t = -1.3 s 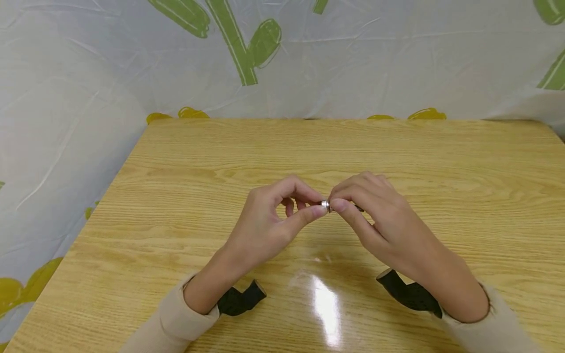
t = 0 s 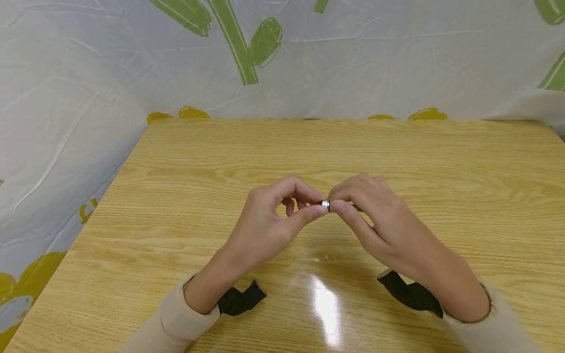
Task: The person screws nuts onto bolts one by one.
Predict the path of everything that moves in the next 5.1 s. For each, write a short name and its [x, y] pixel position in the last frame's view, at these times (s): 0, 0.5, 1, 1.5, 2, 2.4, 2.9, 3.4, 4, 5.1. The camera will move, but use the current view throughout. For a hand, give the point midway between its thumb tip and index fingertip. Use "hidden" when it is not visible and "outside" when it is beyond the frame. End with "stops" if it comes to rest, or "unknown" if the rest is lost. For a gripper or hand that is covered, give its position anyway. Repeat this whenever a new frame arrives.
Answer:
silver bolt: [342, 206] [342, 204] [342, 205] [342, 206] [340, 204] [342, 206] [341, 206] [341, 204] [340, 202] [273, 174]
silver hex nut: [332, 206] [331, 204] [331, 203] [331, 204] [330, 202] [330, 203] [330, 204] [329, 203] [329, 200] [267, 174]
left hand: [333, 208] [332, 206] [332, 207] [332, 206] [331, 205] [332, 206] [331, 206] [330, 204] [331, 203] [275, 174]
right hand: [339, 210] [338, 208] [337, 210] [340, 208] [339, 208] [339, 209] [337, 209] [338, 207] [337, 207] [350, 179]

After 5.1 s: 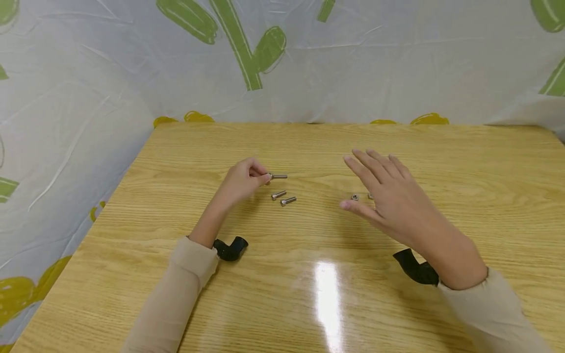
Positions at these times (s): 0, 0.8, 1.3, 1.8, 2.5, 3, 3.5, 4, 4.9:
silver hex nut: [270, 176] [263, 187] hidden hidden hidden hidden hidden hidden [262, 183]
silver bolt: [279, 194] [279, 194] [279, 194] [279, 194] [277, 193] [281, 182] [302, 186] [319, 193] [328, 200]
left hand: [279, 177] [269, 188] [277, 181] [285, 195] [284, 198] [287, 187] [307, 190] [322, 198] [331, 203]

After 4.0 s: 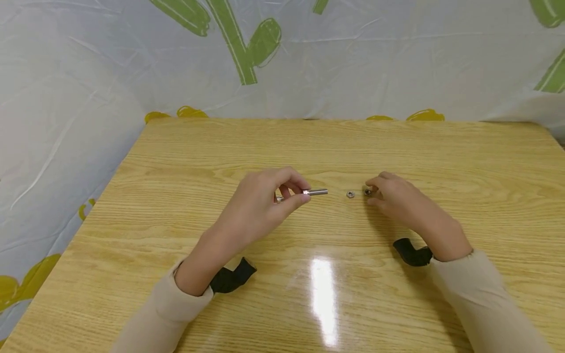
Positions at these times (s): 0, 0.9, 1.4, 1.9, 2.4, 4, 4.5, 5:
silver bolt: [315, 192] [324, 199] [321, 198] [320, 198] [328, 203] [331, 205] stops
silver hex nut: [368, 191] [367, 187] [367, 185] [349, 196] [344, 203] [346, 205] stops
left hand: [318, 197] [327, 202] [324, 201] [323, 200] [330, 204] [332, 207] [335, 210] [334, 211]
right hand: [375, 193] [374, 195] [373, 187] [361, 198] [357, 205] [356, 206] [357, 212] [357, 213]

